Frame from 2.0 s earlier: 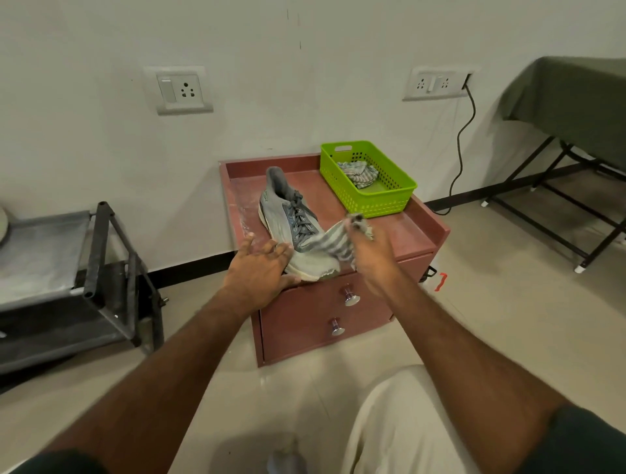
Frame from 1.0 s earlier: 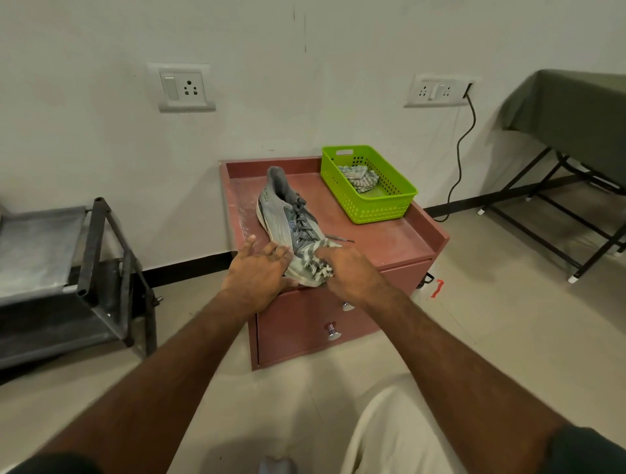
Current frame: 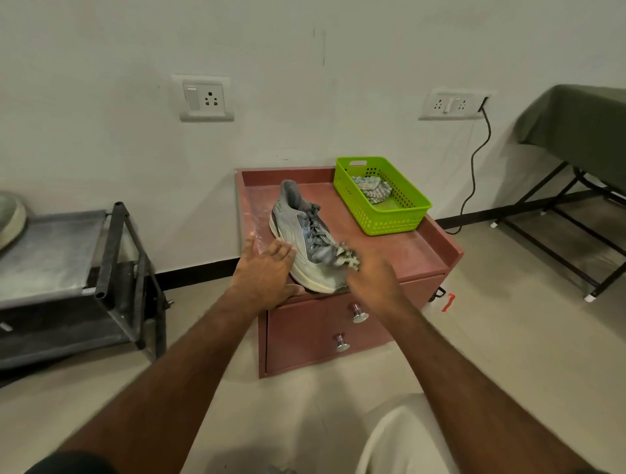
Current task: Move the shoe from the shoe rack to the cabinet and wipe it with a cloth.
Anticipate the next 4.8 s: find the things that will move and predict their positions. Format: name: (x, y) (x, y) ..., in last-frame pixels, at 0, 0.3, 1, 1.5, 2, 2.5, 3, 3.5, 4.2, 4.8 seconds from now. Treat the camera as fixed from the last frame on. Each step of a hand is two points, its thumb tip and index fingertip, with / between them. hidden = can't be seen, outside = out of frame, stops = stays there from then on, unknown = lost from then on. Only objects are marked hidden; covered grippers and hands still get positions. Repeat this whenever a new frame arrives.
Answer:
grey sneaker: (305, 238) (307, 239) (309, 240) (308, 240) (305, 232) (297, 233) (294, 230) (295, 232) (276, 225) (273, 214)
striped cloth: (343, 257) (333, 251) (361, 247) (382, 252) (348, 262) (345, 263) (317, 258) (380, 240) (378, 261) (378, 261)
left hand: (307, 284)/(297, 240) (309, 286)/(294, 236) (311, 276)/(294, 238) (319, 286)/(311, 251) (317, 283)/(306, 249) (315, 293)/(295, 252) (306, 292)/(295, 254) (305, 287)/(296, 252) (230, 246)/(242, 228) (226, 225)/(215, 193)
right hand: (333, 271)/(330, 250) (333, 257)/(330, 239) (360, 258)/(358, 238) (377, 257)/(377, 247) (352, 252)/(354, 247) (356, 245)/(350, 251) (311, 269)/(305, 253) (376, 264)/(370, 239) (335, 252)/(339, 210) (317, 241)/(330, 223)

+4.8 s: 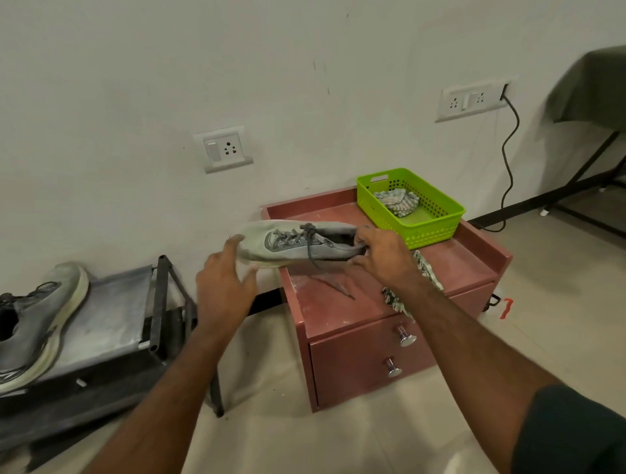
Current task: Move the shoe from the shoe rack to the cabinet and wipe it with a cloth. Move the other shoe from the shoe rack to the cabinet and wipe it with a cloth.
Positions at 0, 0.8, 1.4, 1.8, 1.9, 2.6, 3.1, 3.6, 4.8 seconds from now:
grey sneaker: (301, 243) (352, 224) stops
grey sneaker: (35, 325) (35, 325) (35, 325) outside outside (20, 317) (284, 273) (293, 275) (344, 283)
left hand: (256, 267)/(242, 238) (318, 281)/(312, 259) (47, 352)/(43, 362) outside outside (192, 333)/(168, 294) (301, 305)/(270, 272) (258, 305)/(246, 262) (309, 285)/(283, 246)
right hand: (347, 268)/(358, 247) (369, 245)/(380, 228) (134, 338)/(137, 336) outside outside (188, 307)/(195, 299) (314, 278)/(313, 249) (345, 304)/(352, 239) (398, 320)/(396, 271)

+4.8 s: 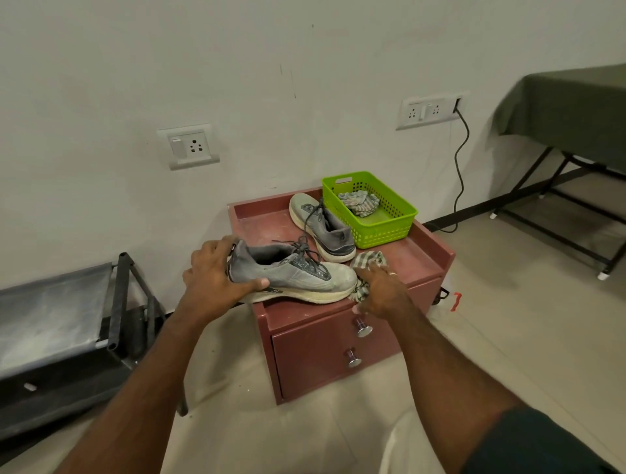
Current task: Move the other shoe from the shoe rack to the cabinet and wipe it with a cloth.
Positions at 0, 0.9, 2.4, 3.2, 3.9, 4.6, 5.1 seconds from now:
grey sneaker: (291, 274) (265, 258) (291, 254) (275, 261) (262, 253) (254, 255) (258, 262)
striped cloth: (367, 271) (289, 268) (259, 276) (314, 249) (330, 235) (326, 236) (300, 249)
left hand: (269, 280)/(246, 243) (239, 264)/(220, 251) (234, 257)/(226, 291) (229, 261)/(226, 293) (203, 262)/(206, 293) (195, 266)/(195, 302) (204, 263)/(201, 296)
right hand: (355, 312)/(355, 267) (292, 291)/(278, 250) (270, 293)/(247, 258) (322, 275)/(308, 238) (341, 269)/(324, 227) (325, 262)/(309, 228) (302, 265)/(293, 237)

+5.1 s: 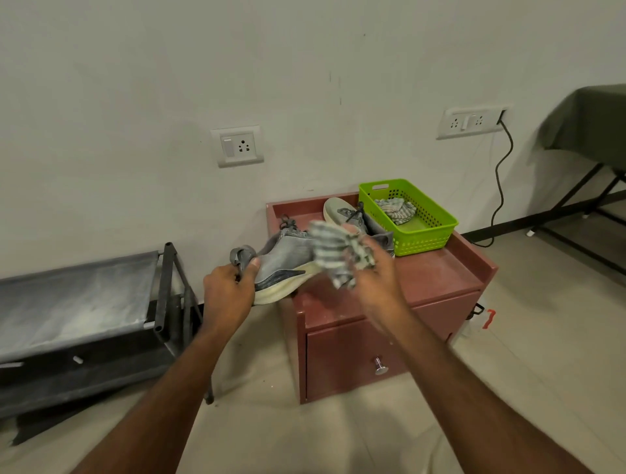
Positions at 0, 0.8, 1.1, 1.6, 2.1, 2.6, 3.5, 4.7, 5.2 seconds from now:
grey sneaker: (291, 261) (307, 265) (309, 266) (307, 263) (301, 264) (316, 260) (309, 261) (308, 265) (308, 267)
striped cloth: (339, 251) (371, 246) (349, 262) (364, 254) (349, 253) (330, 280) (376, 251) (334, 271) (337, 264)
left hand: (253, 256)/(248, 288) (270, 264)/(264, 283) (273, 266)/(268, 285) (269, 264)/(265, 285) (266, 269)/(260, 290) (277, 273)/(271, 283) (269, 266)/(263, 288) (276, 268)/(272, 279) (282, 269)/(276, 282)
right hand: (347, 266)/(340, 238) (376, 259)/(370, 234) (353, 280)/(346, 250) (369, 280)/(358, 241) (346, 260)/(347, 236) (328, 292)/(312, 271) (380, 270)/(372, 232) (346, 284)/(325, 253) (343, 282)/(332, 254)

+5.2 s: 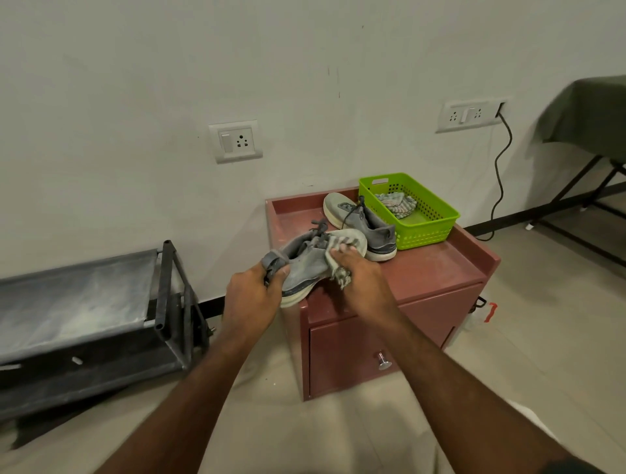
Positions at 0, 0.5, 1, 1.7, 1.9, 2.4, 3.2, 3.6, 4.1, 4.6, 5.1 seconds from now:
grey sneaker: (310, 261) (315, 251) (310, 256) (309, 261) (309, 256) (310, 244) (337, 245) (349, 253) (348, 262) (341, 267) (343, 263)
striped cloth: (339, 258) (308, 289) (352, 248) (340, 266) (331, 270) (361, 243) (368, 239) (385, 238) (385, 250) (348, 251) (371, 252)
left hand: (284, 263)/(278, 277) (278, 256)/(270, 289) (279, 250)/(272, 285) (313, 313)/(293, 268) (310, 312)/(288, 273) (317, 280)/(290, 249) (336, 293)/(323, 246) (320, 301)/(337, 261) (328, 306)/(344, 278) (346, 297)/(327, 253) (345, 302)/(323, 252)
right hand: (346, 276)/(334, 248) (325, 309)/(289, 282) (355, 269)/(346, 234) (346, 260)/(337, 241) (333, 261)/(329, 250) (364, 240)/(365, 230) (374, 262)/(366, 225) (396, 268)/(385, 225) (389, 270)/(374, 239) (368, 269)/(343, 236) (379, 270)/(359, 239)

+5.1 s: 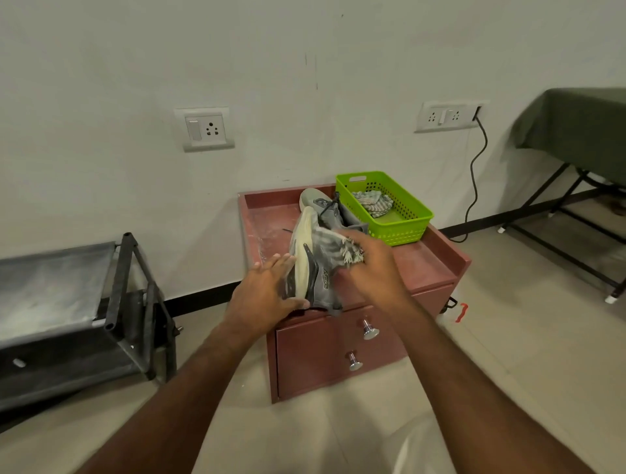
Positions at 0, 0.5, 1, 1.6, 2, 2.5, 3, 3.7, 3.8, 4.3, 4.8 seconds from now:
grey sneaker: (312, 260) (307, 248) (311, 258) (308, 255) (311, 256) (304, 252) (309, 234) (278, 215) (265, 224) (267, 210) (265, 222)
striped cloth: (340, 249) (310, 276) (347, 251) (322, 273) (330, 280) (326, 272) (392, 217) (324, 221) (281, 235) (289, 252) (296, 254)
left hand: (313, 302)/(292, 249) (310, 305)/(292, 242) (301, 307)/(303, 245) (300, 303)/(299, 244) (301, 305)/(301, 244) (298, 305)/(287, 236) (312, 272)/(285, 211) (294, 245)/(244, 205) (277, 231)/(253, 207) (281, 242)/(239, 211) (266, 228)/(247, 232)
right hand: (348, 269)/(329, 236) (333, 295)/(297, 264) (358, 276)/(346, 236) (330, 288)/(315, 270) (339, 296)/(326, 278) (311, 297)/(319, 272) (378, 218)/(387, 209) (317, 244)/(327, 196) (293, 262)/(279, 211) (285, 276)/(277, 236) (297, 280)/(286, 239)

